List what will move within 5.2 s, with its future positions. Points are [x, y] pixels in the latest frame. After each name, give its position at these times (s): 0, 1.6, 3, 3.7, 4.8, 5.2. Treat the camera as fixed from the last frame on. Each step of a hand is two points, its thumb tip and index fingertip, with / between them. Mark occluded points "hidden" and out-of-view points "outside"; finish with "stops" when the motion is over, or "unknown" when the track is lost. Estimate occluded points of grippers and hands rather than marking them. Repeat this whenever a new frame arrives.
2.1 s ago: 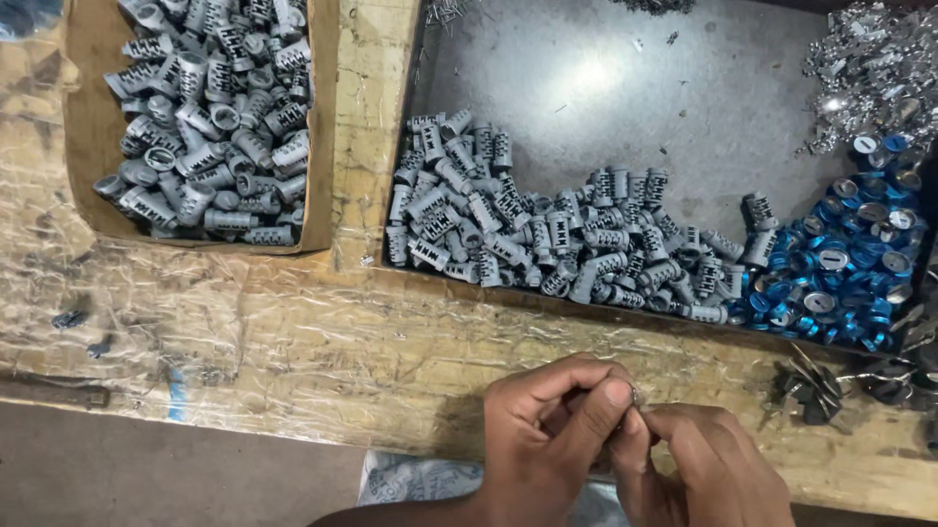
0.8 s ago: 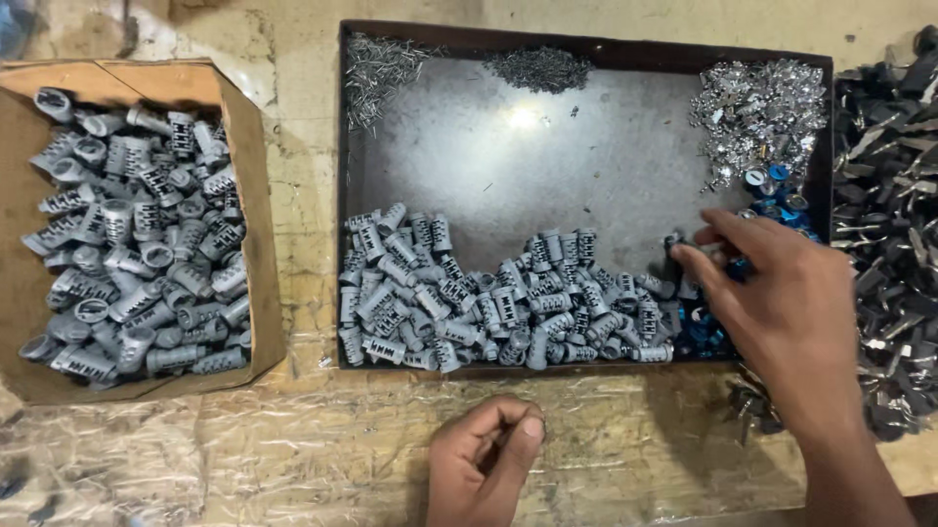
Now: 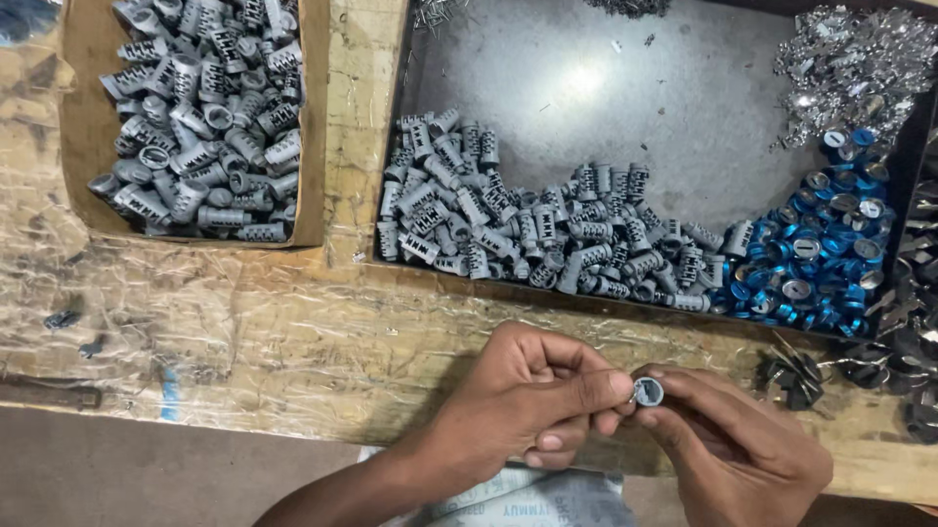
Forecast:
grey slotted lock cylinder: [646, 391] [561, 366] [584, 390] [604, 485] [596, 390] [596, 369]
pair of black-headed keys on a ring: [791, 376] [791, 376] [791, 376] [791, 376] [658, 406] [650, 380]
blue lock face cap: hidden hidden [594, 378] [612, 477] [614, 388] [594, 405]
left hand: [616, 384]/[625, 407] [557, 363]/[554, 359] [553, 381]/[550, 370] [616, 489]/[627, 474] [609, 394]/[616, 377] [567, 412]/[590, 382]
right hand: [650, 414]/[666, 386] [720, 314]/[729, 303] [621, 374]/[639, 364] [599, 501]/[594, 482] [684, 385]/[676, 384] [618, 388]/[623, 386]

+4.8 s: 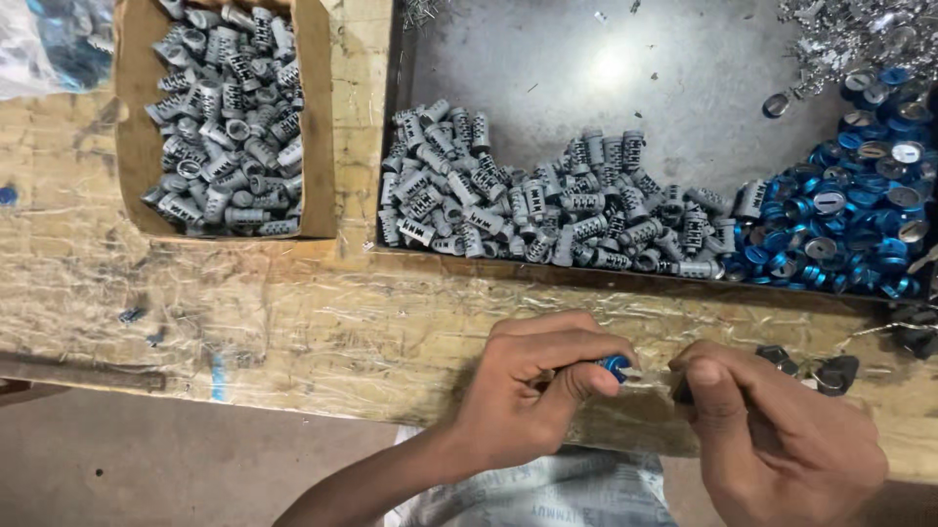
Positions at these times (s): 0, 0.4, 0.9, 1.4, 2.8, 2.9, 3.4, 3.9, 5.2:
grey slotted lock cylinder: [598, 369] [607, 351] [615, 336] [616, 345] [604, 334] stops
pair of black-headed keys on a ring: [679, 388] [671, 364] [662, 338] [653, 340] [647, 326] stops
blue lock face cap: [617, 366] [609, 389] [627, 341] [627, 346] [619, 340] stops
left hand: [615, 373]/[625, 357] [585, 399]/[605, 367] [606, 380]/[642, 335] [603, 352]/[601, 337] [577, 325]/[577, 334] [592, 328]/[596, 333] [626, 364]/[637, 373] [636, 368]/[642, 377] [542, 330]/[550, 323]
right hand: [708, 366]/[700, 366] [637, 372]/[642, 370] [841, 165]/[833, 135] [833, 121]/[829, 100] [727, 172]/[707, 167] [717, 248]/[695, 247] [683, 355]/[674, 361] [694, 366]/[681, 372] [559, 88]/[572, 79]

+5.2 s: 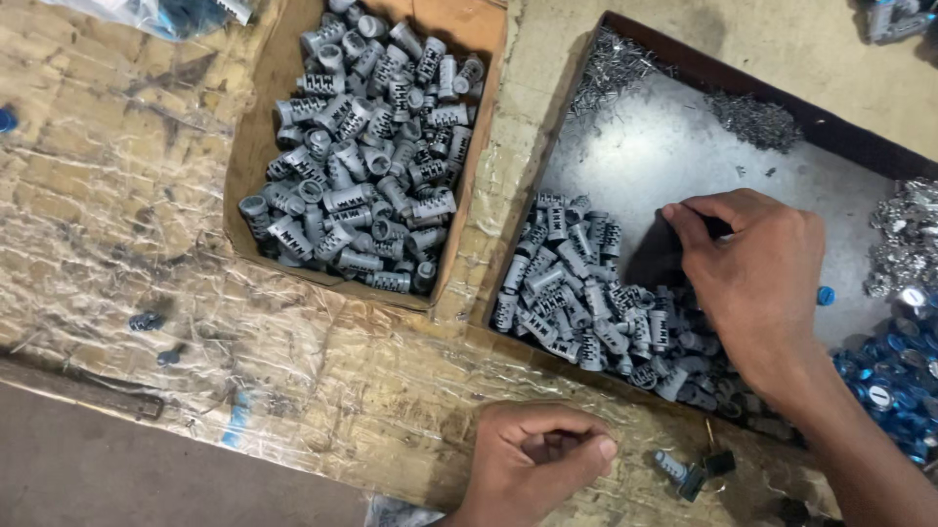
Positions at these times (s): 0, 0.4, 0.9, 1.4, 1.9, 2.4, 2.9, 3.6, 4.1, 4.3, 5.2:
grey slotted lock cylinder: [736, 303] [736, 303] [736, 303] [736, 303] [736, 303] [743, 296] [711, 514] outside outside outside outside
small metal shutter piece: hidden [621, 469] outside outside [631, 503] [662, 506] [706, 510] outside outside hidden hidden
left hand: [604, 446]/[611, 439] [602, 466]/[612, 468] [638, 521]/outside outside [627, 513]/[641, 500] [585, 458]/[585, 470] [683, 488]/[683, 502] outside/[684, 521] [692, 523]/outside outside outside/[714, 526]
right hand: [673, 217]/[683, 211] [689, 345]/[708, 347] outside outside [621, 511]/[637, 490] [748, 316]/[764, 287] [706, 522]/[724, 479] outside/[687, 503] outside/[689, 506] outside/[682, 506] outside/[685, 515]

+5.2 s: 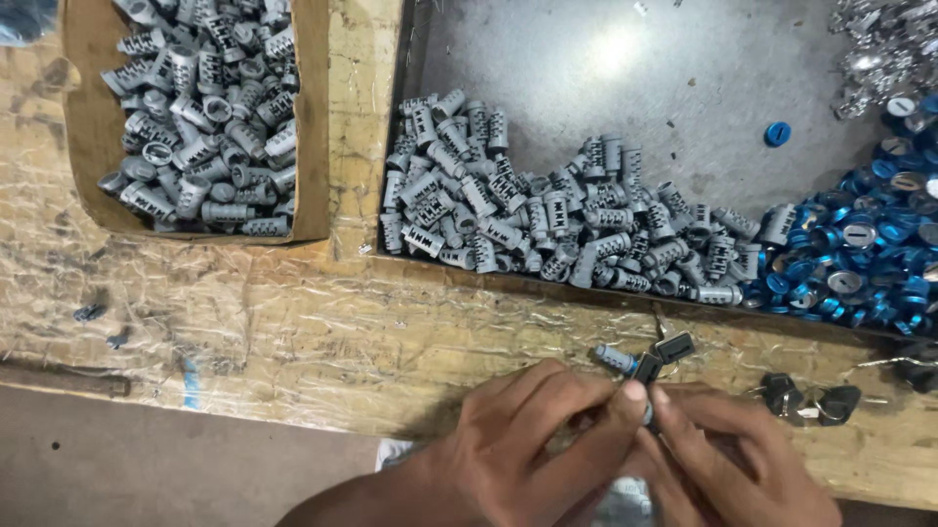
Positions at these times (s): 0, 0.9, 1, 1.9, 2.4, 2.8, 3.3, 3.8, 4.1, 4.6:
grey slotted lock cylinder: [616, 359] [616, 359] [616, 359] [616, 359] [600, 350] [586, 360] hidden hidden hidden hidden
grey slotted lock cylinder: [645, 410] [571, 376] [577, 373] [645, 468] [555, 386] [551, 345] [546, 373] [538, 389] [622, 251] outside
pair of black-headed keys on a ring: [663, 356] [663, 356] [663, 356] [663, 356] [643, 369] [616, 378] [629, 411] [565, 406] [660, 270] outside
blue lock face cap: [635, 367] [635, 367] [635, 367] [635, 367] [612, 365] [598, 368] hidden hidden hidden hidden
blue lock face cap: [777, 133] [767, 137] [753, 177] [653, 466] [572, 389] [563, 345] [562, 380] [549, 391] [574, 404] outside
left hand: [631, 431]/[630, 393] [577, 368]/[573, 361] [579, 365]/[576, 356] [670, 489]/[680, 477] [566, 393]/[569, 369] [556, 352]/[577, 338] [567, 386]/[573, 356] [517, 396]/[550, 372] [573, 405]/[564, 384] [550, 350]/[563, 365]
right hand: [634, 437]/[654, 399] [776, 159]/[783, 138] [769, 176]/[778, 157] [631, 438]/[633, 426] [652, 361]/[676, 336] [639, 374]/[650, 357] [643, 384]/[642, 366] [596, 418]/[590, 384] [583, 392]/[595, 364] outside/[812, 19]

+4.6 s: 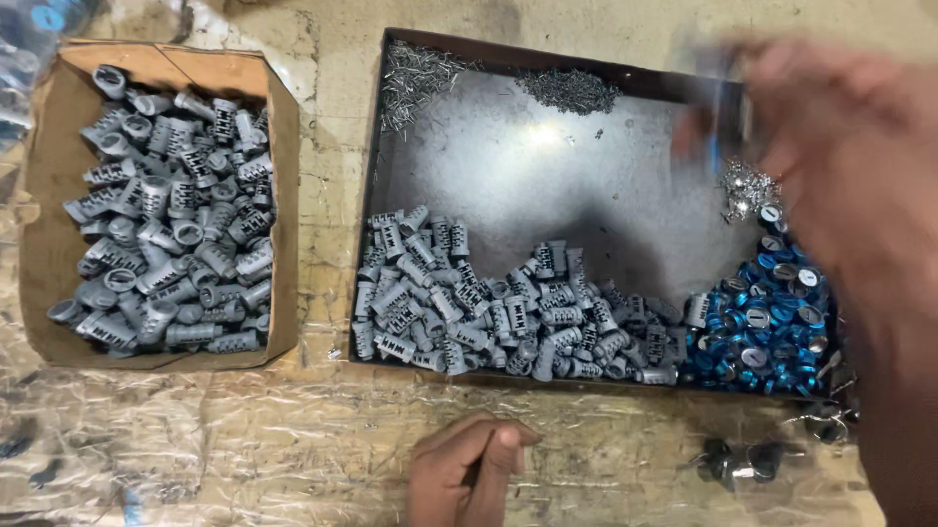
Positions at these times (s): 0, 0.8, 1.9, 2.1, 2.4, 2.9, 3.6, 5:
small metal shutter piece: hidden hidden hidden hidden hidden hidden [640, 472] [587, 443]
left hand: [513, 434]/[526, 446] [546, 428]/[548, 438] [548, 429]/[542, 435] [541, 433]/[536, 443] [537, 423]/[529, 430] [532, 421]/[525, 431] [612, 466]/[623, 464] [577, 452]/[578, 463]
right hand: [733, 154]/[694, 163] [710, 247]/[719, 240] [627, 171]/[637, 167] [642, 160]/[652, 153] [668, 159]/[662, 170] [672, 167]/[664, 178] [659, 471]/[645, 461] [625, 416]/[623, 401]

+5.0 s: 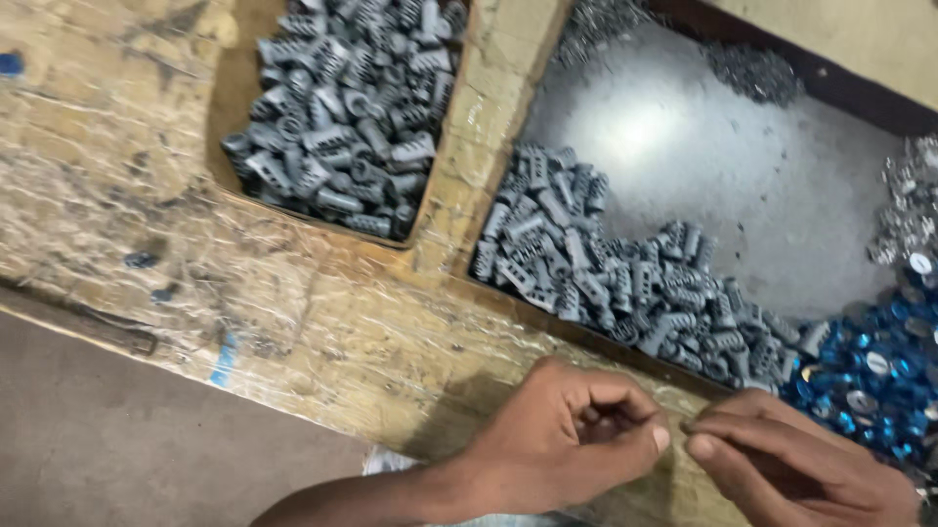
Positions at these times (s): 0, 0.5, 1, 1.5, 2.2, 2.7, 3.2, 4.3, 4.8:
grey slotted lock cylinder: [705, 252] [705, 252] [705, 252] [705, 252] [705, 252] [776, 254] [690, 495] [676, 507] [590, 434]
small metal shutter piece: [668, 435] [668, 448] [667, 460] [667, 470] [635, 450] [661, 467] [694, 488] hidden hidden
left hand: [656, 440]/[651, 451] [612, 415]/[606, 415] [613, 407]/[609, 412] [652, 461]/[667, 462] [622, 438]/[631, 444] [604, 420]/[605, 431] [676, 467]/[676, 491] [702, 516]/[700, 493] [585, 422]/[588, 418]
right hand: [707, 423]/[707, 409] [666, 118]/[631, 81] [690, 223]/[695, 207] [658, 493]/[677, 506] [701, 431]/[696, 415] [772, 281]/[790, 252] [691, 511]/[701, 470] [656, 523]/[683, 509] [897, 371]/[918, 358]

